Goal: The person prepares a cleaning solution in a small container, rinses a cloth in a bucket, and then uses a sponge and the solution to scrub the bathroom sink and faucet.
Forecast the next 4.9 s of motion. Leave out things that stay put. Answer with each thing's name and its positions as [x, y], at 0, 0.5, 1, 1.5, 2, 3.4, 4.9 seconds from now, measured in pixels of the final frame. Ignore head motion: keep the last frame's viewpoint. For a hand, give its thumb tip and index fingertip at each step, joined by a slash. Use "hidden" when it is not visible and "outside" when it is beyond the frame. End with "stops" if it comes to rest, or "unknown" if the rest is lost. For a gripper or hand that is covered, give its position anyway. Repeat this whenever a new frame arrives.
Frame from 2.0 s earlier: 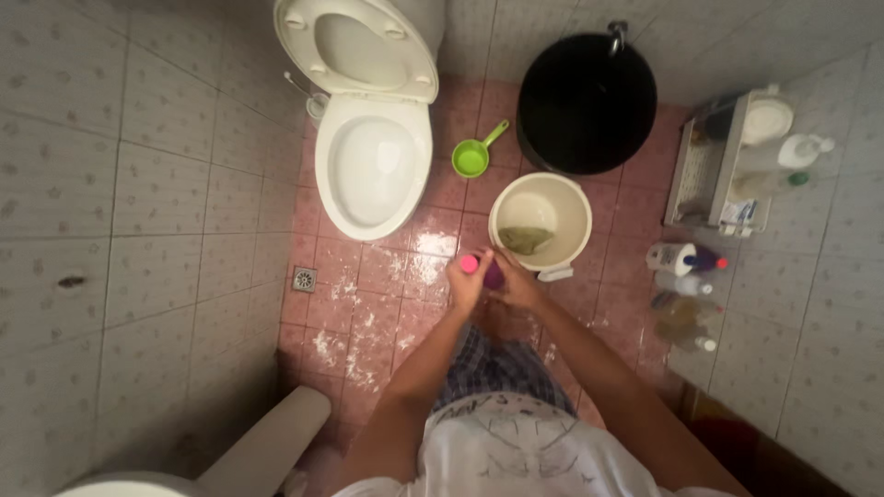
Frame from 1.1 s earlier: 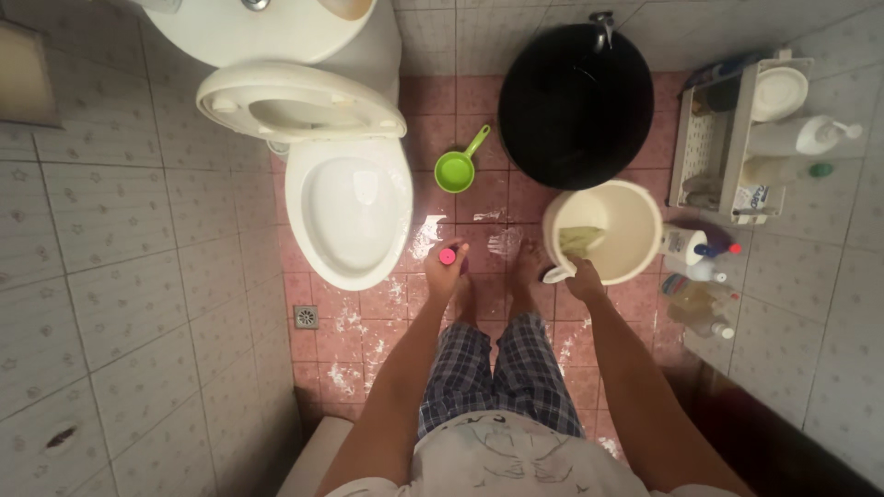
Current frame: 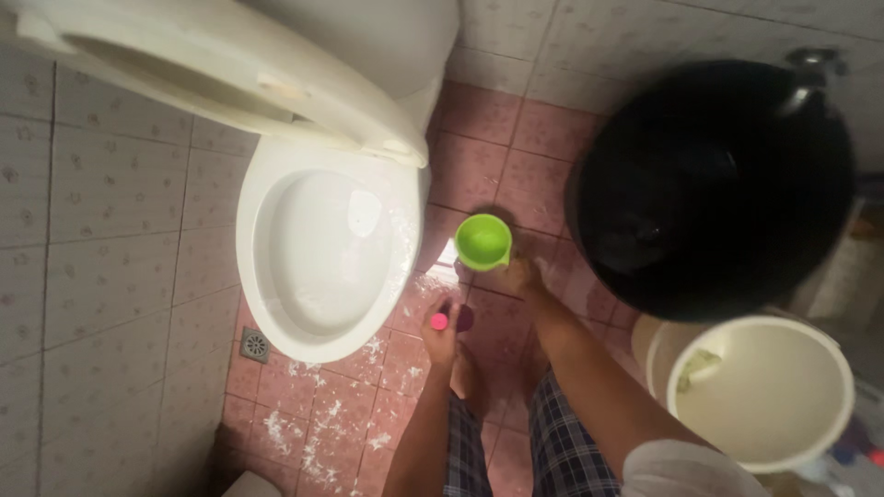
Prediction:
purple bottle with pink cap: [453, 319] [479, 334] [506, 317] [526, 323] [572, 375] outside outside
green plastic dipper: [483, 242] [514, 243] [703, 187] [622, 230] [695, 281] [574, 367] [656, 443]
left hand: [455, 306]/[447, 296] [470, 315]/[461, 304] [499, 302]/[496, 298] [560, 295]/[533, 302] [660, 363]/[594, 339] outside/[563, 464] outside
right hand: [502, 262]/[500, 251] [556, 304]/[538, 312] [688, 241]/[708, 215] [659, 294]/[651, 266] [724, 399]/[725, 358] outside/[623, 487] outside

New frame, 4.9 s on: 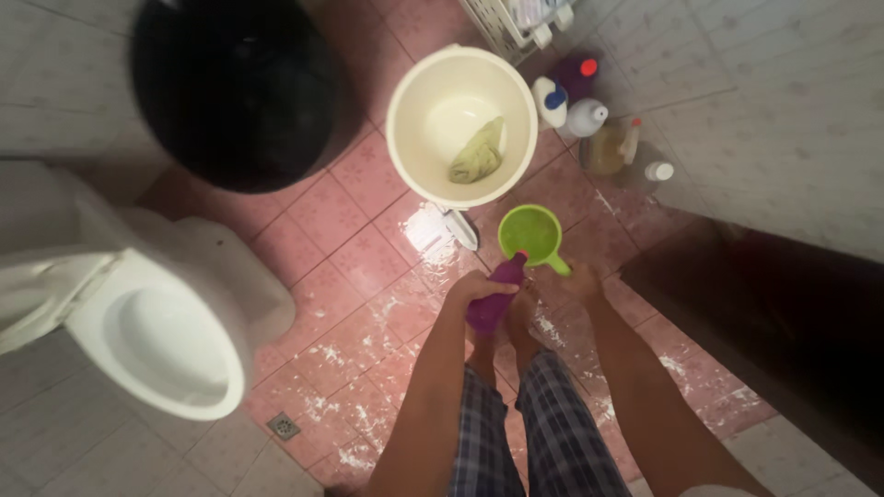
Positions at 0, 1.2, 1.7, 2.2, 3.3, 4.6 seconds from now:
purple bottle with pink cap: [496, 294] [502, 232] [486, 263] [482, 294] [501, 291] [469, 271]
white plastic bottle: [584, 117] [582, 117] [558, 176] [565, 262] [544, 246] [535, 241]
left hand: [512, 291]/[490, 291] [507, 260]/[496, 231] [506, 277]/[485, 254] [509, 297]/[485, 281] [529, 313]/[514, 269] [501, 276]/[476, 262]
right hand: [555, 273]/[557, 253] [588, 110]/[611, 101] [556, 177]/[563, 159] [529, 234]/[535, 222] [520, 222]/[527, 232] [537, 211]/[513, 222]

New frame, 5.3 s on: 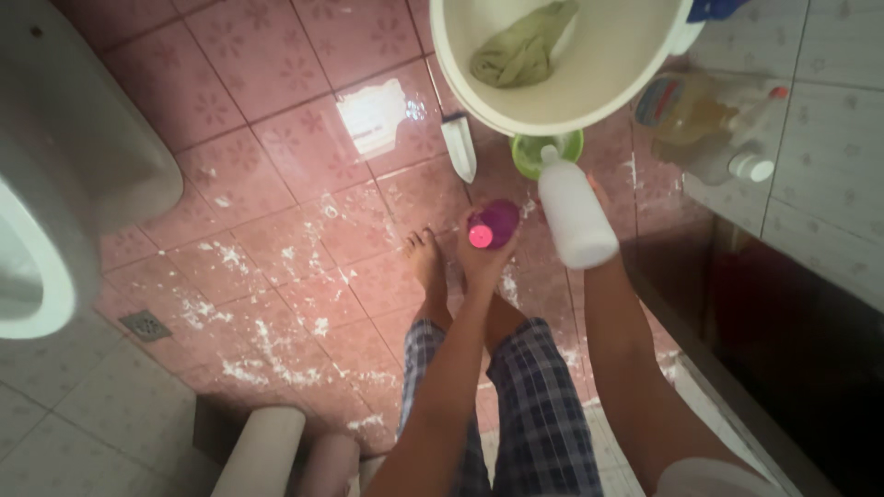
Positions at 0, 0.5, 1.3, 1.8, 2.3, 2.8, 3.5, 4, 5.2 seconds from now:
purple bottle with pink cap: [493, 225] [530, 215] [666, 94] [707, 53] stops
white plastic bottle: [576, 211] [560, 233] [658, 137] [649, 126] [649, 126] [649, 126] [649, 126] [649, 126] hidden
light green cloth: [521, 50] [521, 50] [521, 50] [521, 50] [518, 49] [519, 74] [427, 247] [190, 192] outside
left hand: [517, 232]/[481, 208] [537, 225]/[503, 194] [645, 117]/[647, 70] [585, 155]/[582, 138] [442, 148]/[436, 141] [416, 141]/[414, 131] [362, 235]/[410, 227] [191, 222]/[199, 220] outside
right hand: [591, 178]/[552, 174] [563, 213]/[552, 198] [622, 149]/[669, 125] [640, 170]/[676, 161] [518, 41]/[514, 33] [538, 72]/[529, 50] [400, 213]/[420, 210] [331, 176]/[329, 153] outside

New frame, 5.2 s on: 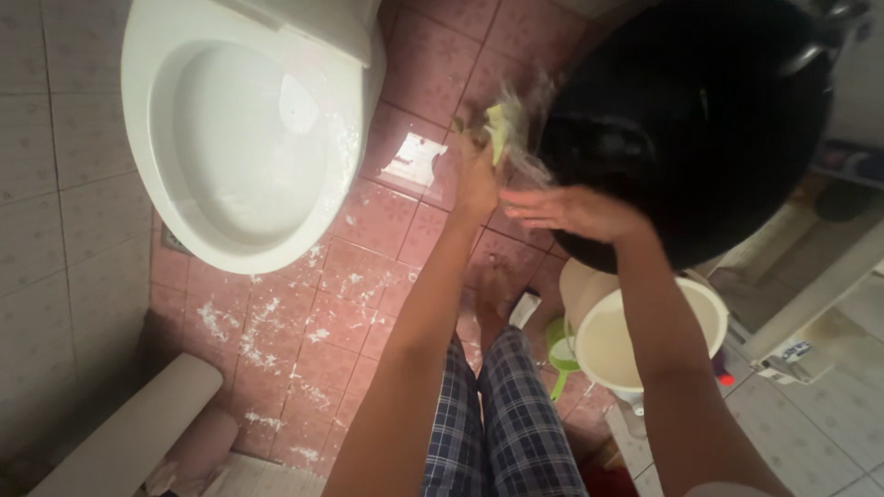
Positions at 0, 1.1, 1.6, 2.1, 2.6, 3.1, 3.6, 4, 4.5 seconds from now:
light green cloth: [499, 128] [407, 200] [442, 229] [458, 188] [471, 144] [495, 121] [469, 161] [374, 230] [368, 311]
left hand: [505, 144]/[494, 130] [328, 199]/[368, 164] [435, 205]/[449, 198] [479, 216]/[471, 206] [464, 136]/[481, 143] [480, 121]/[481, 117] [422, 185]/[447, 144] [382, 190]/[398, 178] [378, 249]/[400, 241]
right hand: [562, 191]/[542, 198] [467, 192]/[456, 163] [444, 207]/[446, 214] [514, 167]/[513, 151] [574, 178]/[551, 190] [620, 138]/[602, 148] [531, 108]/[532, 79] [334, 267]/[350, 263] [321, 347]/[340, 331]

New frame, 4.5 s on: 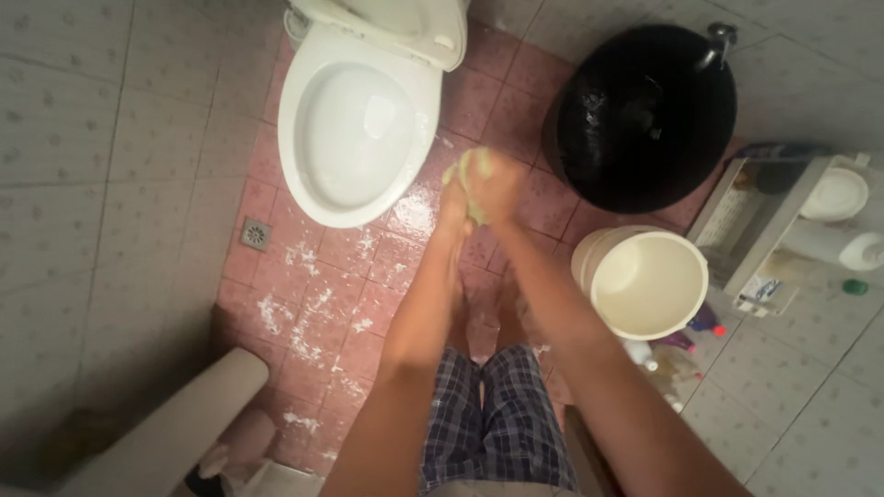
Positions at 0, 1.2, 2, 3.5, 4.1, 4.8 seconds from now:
green plastic dipper: [580, 323] [580, 323] [580, 323] [580, 323] [579, 327] [479, 394]
light green cloth: [471, 181] [549, 205] [533, 209] [592, 334] [583, 331] [483, 400]
white scrub brush with blue bristles: [545, 288] [545, 288] [545, 288] [543, 289] [533, 280] [412, 400]
left hand: [465, 163]/[476, 164] [507, 225]/[511, 190] [553, 205]/[546, 203] [551, 310]/[543, 300] [549, 295]/[542, 291] [425, 426]/[422, 414]
right hand: [465, 167]/[473, 162] [573, 200]/[576, 183] [558, 184]/[540, 189] [598, 340]/[601, 340] [578, 343]/[580, 348] [498, 435]/[509, 414]

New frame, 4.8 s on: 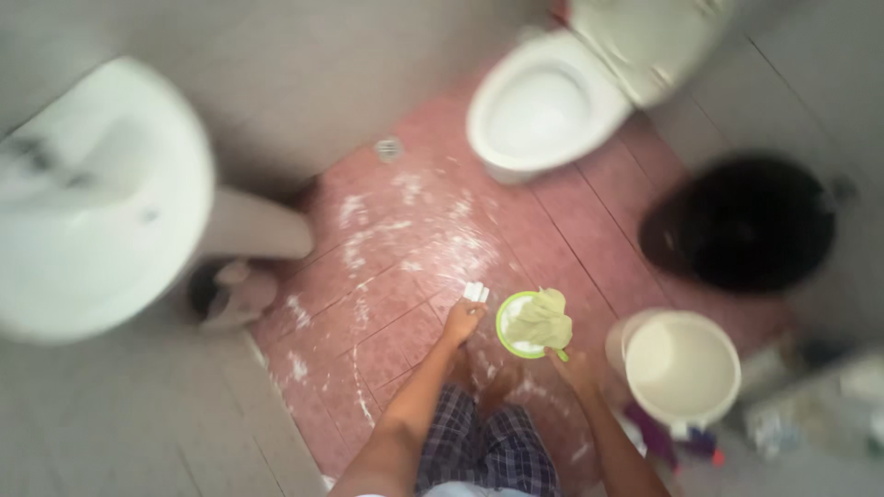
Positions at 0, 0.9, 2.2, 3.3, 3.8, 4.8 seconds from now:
green plastic dipper: [530, 324] [262, 377] [307, 354] [351, 402] [253, 425] [55, 178]
light green cloth: [539, 322] [287, 348] [317, 338] [347, 378] [263, 406] [64, 155]
white scrub brush with blue bristles: [475, 294] [290, 427] [322, 375] [368, 409] [297, 438] [8, 283]
small pink trash bin with plastic liner: [232, 291] [232, 291] [235, 295] outside outside outside
left hand: [490, 303]/[487, 299] [294, 384]/[300, 369] [328, 361]/[318, 367] [376, 401]/[376, 412] [280, 424]/[279, 420] [31, 256]/[26, 254]
right hand: [542, 346]/[553, 345] [278, 357]/[315, 341] [237, 305]/[241, 306] [350, 474]/[357, 462] [198, 437]/[195, 427] [68, 166]/[88, 144]

